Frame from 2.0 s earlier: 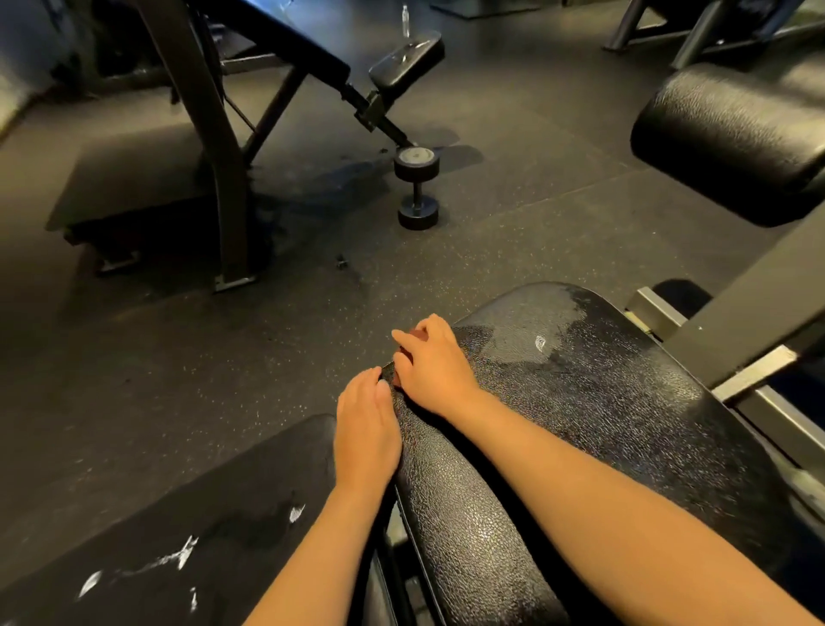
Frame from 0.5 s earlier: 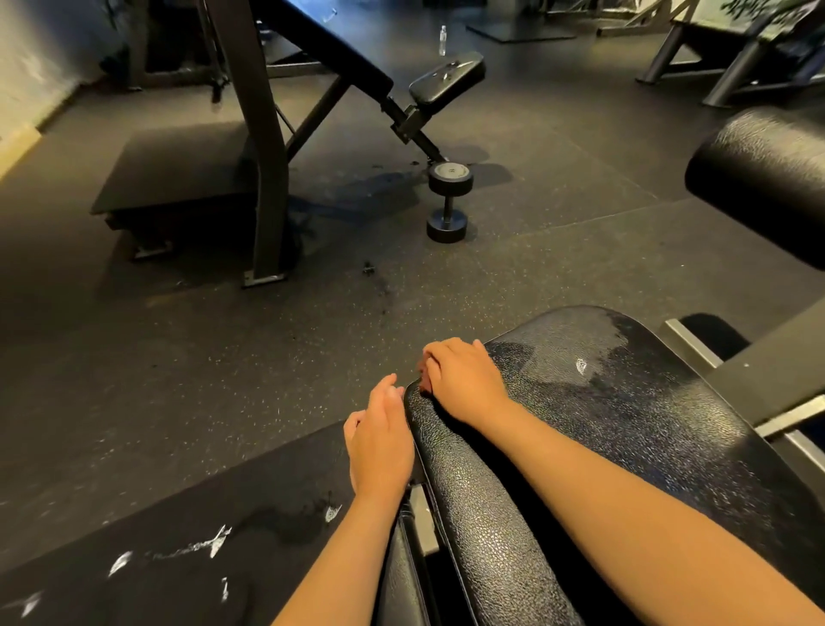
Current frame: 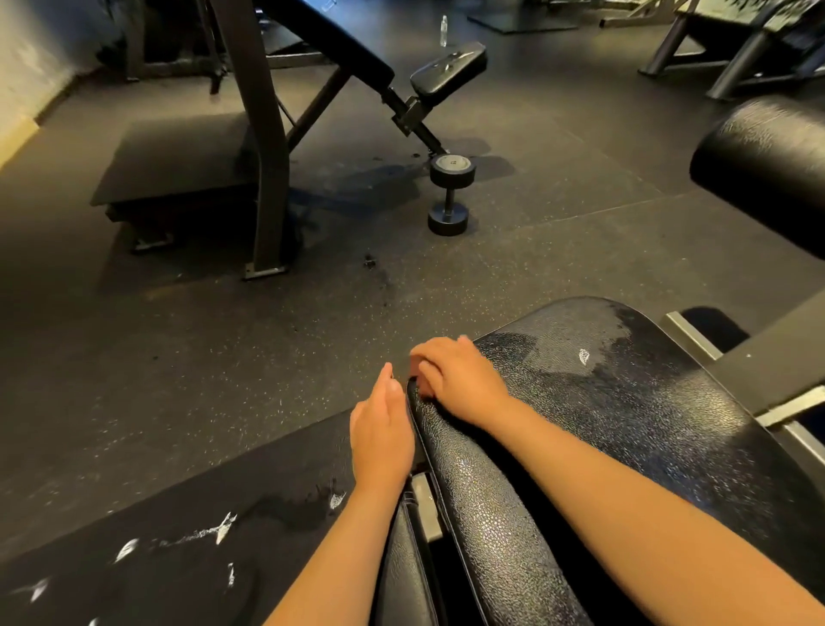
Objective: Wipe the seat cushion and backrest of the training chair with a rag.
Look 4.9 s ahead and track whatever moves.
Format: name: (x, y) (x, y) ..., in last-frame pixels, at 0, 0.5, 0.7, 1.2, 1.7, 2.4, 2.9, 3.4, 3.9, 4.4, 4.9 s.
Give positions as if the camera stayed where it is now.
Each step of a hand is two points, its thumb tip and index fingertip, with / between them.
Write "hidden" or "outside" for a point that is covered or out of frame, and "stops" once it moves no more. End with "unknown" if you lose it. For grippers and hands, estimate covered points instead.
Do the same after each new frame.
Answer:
small reddish-brown rag: (419, 373) (435, 366) (431, 354) (468, 361) (503, 359) (544, 372) (562, 365) (582, 362) (588, 354) (565, 359) (552, 344)
left hand: (389, 379)/(390, 361) (397, 388)/(403, 368) (401, 384)/(424, 380) (445, 387)/(449, 374) (472, 389)/(463, 369) (527, 385)/(530, 377) (541, 376)/(548, 368) (543, 384)/(547, 371) (548, 384)/(551, 372) (541, 377)/(550, 370) (527, 359)/(521, 344)
right hand: (426, 361)/(412, 355) (440, 357)/(428, 346) (418, 378)/(411, 369) (472, 385)/(460, 366) (512, 377)/(498, 359) (545, 402)/(534, 388) (571, 385)/(558, 376) (584, 379)/(571, 365) (580, 373)/(571, 353) (558, 392)/(543, 372) (554, 365)/(544, 346)

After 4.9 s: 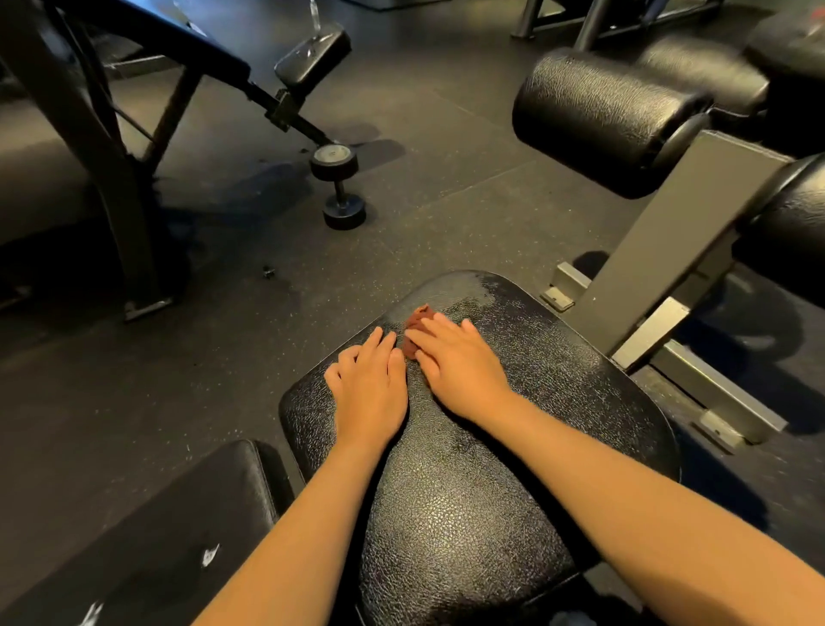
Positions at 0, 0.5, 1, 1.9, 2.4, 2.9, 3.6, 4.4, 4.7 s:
small reddish-brown rag: (418, 329) (424, 337) (454, 311) (394, 299) (407, 305) (416, 298) (450, 272) (487, 281) (487, 275)
left hand: (393, 350)/(391, 334) (396, 366)/(400, 348) (394, 365)/(392, 347) (348, 344)/(365, 354) (374, 345)/(375, 330) (404, 324)/(407, 313) (425, 308)/(429, 301) (450, 307)/(448, 295) (475, 300)/(485, 302)
right hand: (422, 350)/(412, 332) (430, 360)/(419, 337) (454, 329)/(446, 310) (396, 312)/(389, 299) (403, 332)/(397, 318) (416, 329)/(406, 312) (442, 297)/(436, 282) (479, 305)/(477, 288) (482, 295)/(477, 273)

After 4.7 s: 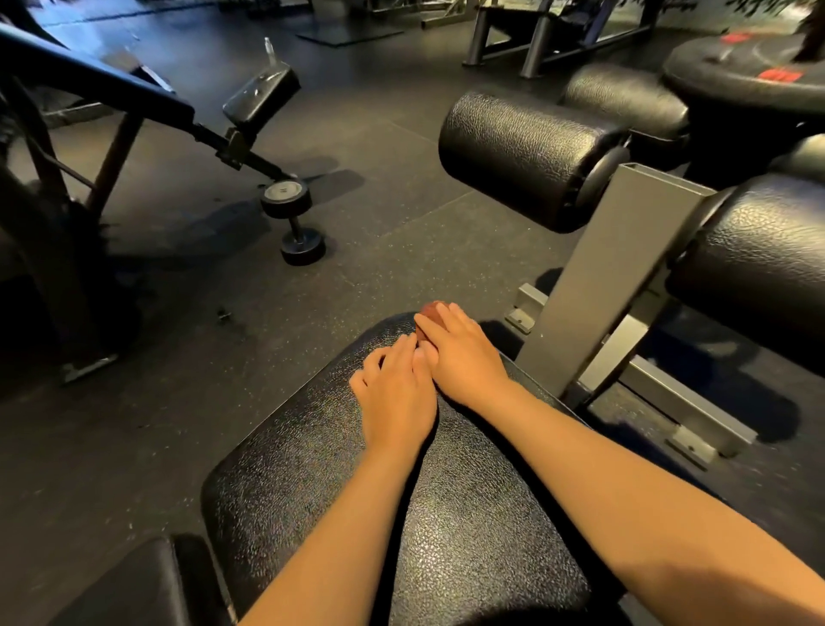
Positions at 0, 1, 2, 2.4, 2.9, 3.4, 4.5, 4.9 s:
small reddish-brown rag: (429, 318) (473, 337) (534, 414) (466, 361) (461, 375) (473, 358) (578, 427) (629, 533)
left hand: (414, 349)/(427, 349) (452, 372)/(457, 356) (516, 460)/(512, 428) (445, 394)/(444, 377) (436, 400)/(447, 405) (442, 401)/(447, 383) (543, 486)/(538, 451) (561, 566)/(555, 523)
right hand: (425, 340)/(420, 315) (460, 360)/(458, 333) (527, 446)/(514, 405) (466, 380)/(460, 344) (460, 400)/(448, 370) (474, 377)/(473, 338) (563, 449)/(561, 413) (599, 570)/(601, 520)

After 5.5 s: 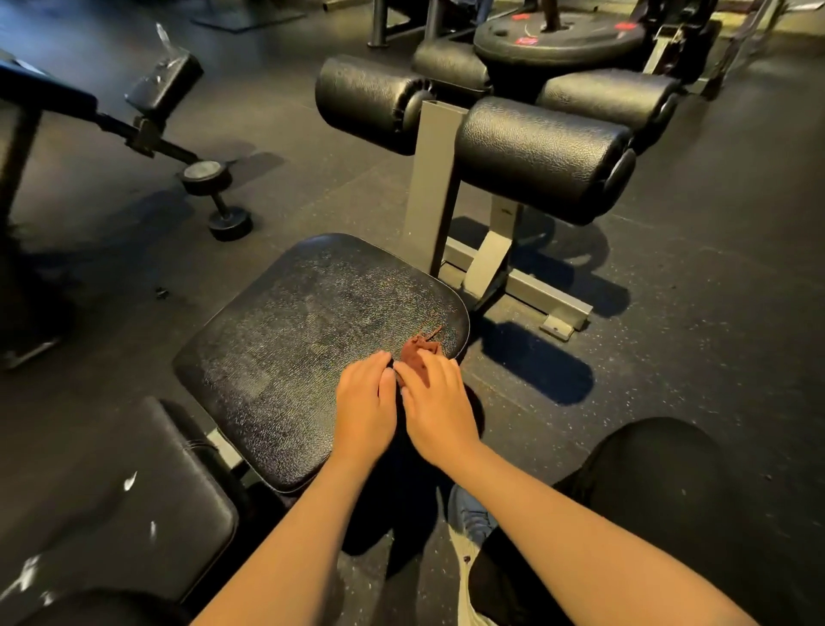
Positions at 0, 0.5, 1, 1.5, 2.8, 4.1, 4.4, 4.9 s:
small reddish-brown rag: (419, 355) (407, 351) (427, 327) (428, 328) (354, 394) (229, 474) (220, 427) (197, 358)
left hand: (385, 369)/(389, 359) (383, 373)/(391, 364) (388, 356)/(391, 344) (393, 357)/(396, 341) (309, 458)/(309, 434) (216, 480)/(204, 443) (192, 442)/(193, 406) (182, 364)/(192, 349)
right hand: (407, 389)/(404, 366) (410, 381)/(394, 360) (434, 361)/(417, 336) (431, 357)/(418, 340) (344, 431)/(334, 409) (231, 465)/(211, 444) (240, 409)/(226, 399) (231, 379)/(220, 372)

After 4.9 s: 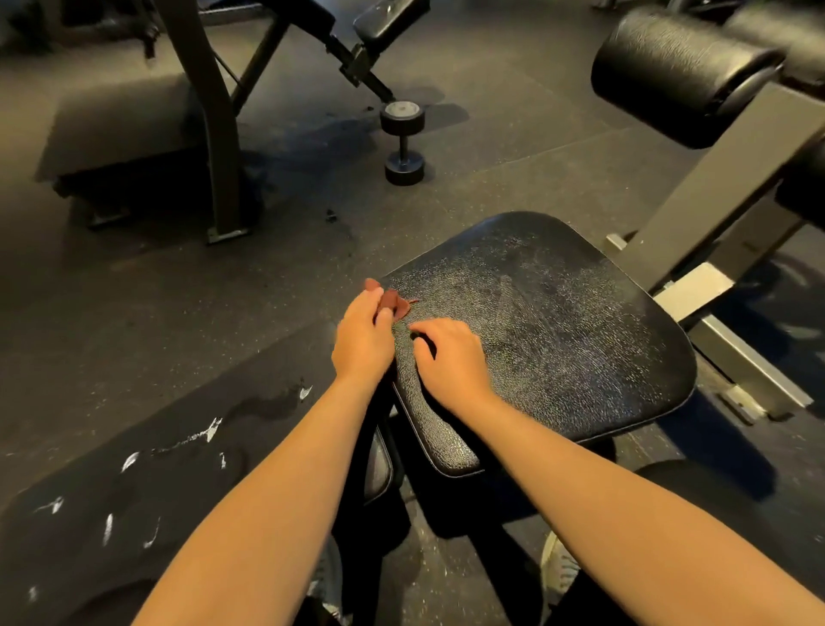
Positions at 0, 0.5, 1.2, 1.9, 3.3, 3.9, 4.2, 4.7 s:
small reddish-brown rag: (391, 302) (413, 328) (413, 327) (410, 349) (435, 398) (430, 477) (385, 436) (350, 386)
left hand: (379, 305)/(388, 292) (414, 346)/(424, 338) (404, 328)/(417, 322) (405, 352)/(414, 342) (431, 414)/(434, 389) (404, 458)/(407, 427) (364, 439)/(384, 416) (323, 391)/(337, 368)
right hand: (420, 337)/(409, 325) (437, 341)/(425, 334) (440, 337)/(427, 326) (434, 360)/(422, 351) (469, 430)/(462, 409) (446, 479)/(440, 439) (375, 470)/(372, 425) (369, 387)/(345, 359)

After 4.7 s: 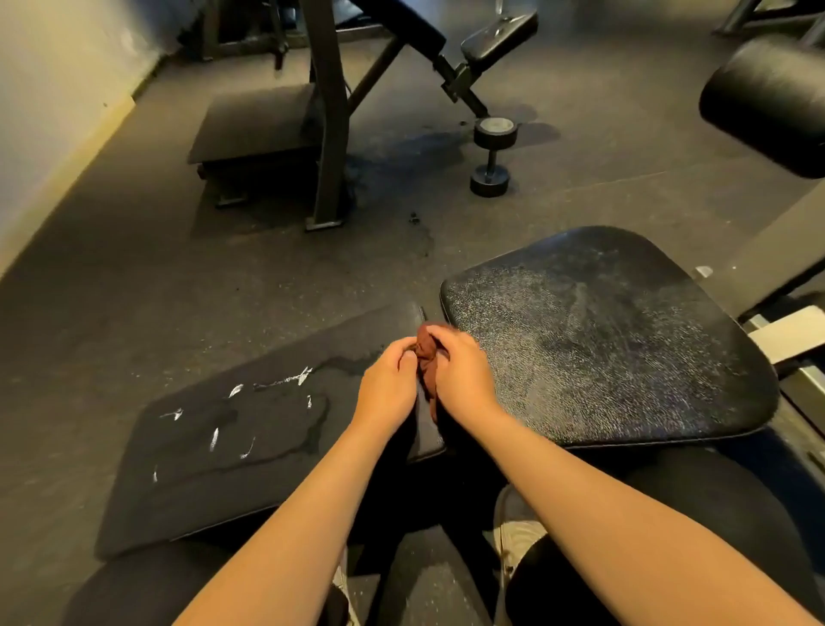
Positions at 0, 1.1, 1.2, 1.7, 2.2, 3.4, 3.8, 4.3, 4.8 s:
small reddish-brown rag: (427, 355) (409, 313) (412, 325) (418, 330) (422, 323) (406, 298) (410, 325) (416, 309) (418, 342)
left hand: (405, 354)/(418, 338) (384, 337)/(402, 342) (384, 342)/(401, 359) (387, 347)/(395, 339) (382, 346)/(392, 337) (377, 339)/(395, 339) (376, 348)/(397, 347) (385, 344)/(389, 331) (398, 404)/(399, 387)
right hand: (444, 358)/(426, 331) (407, 338)/(402, 324) (409, 351)/(404, 339) (413, 357)/(409, 343) (420, 348)/(412, 321) (403, 325)/(387, 323) (411, 363)/(390, 348) (402, 337)/(396, 325) (418, 370)/(406, 352)

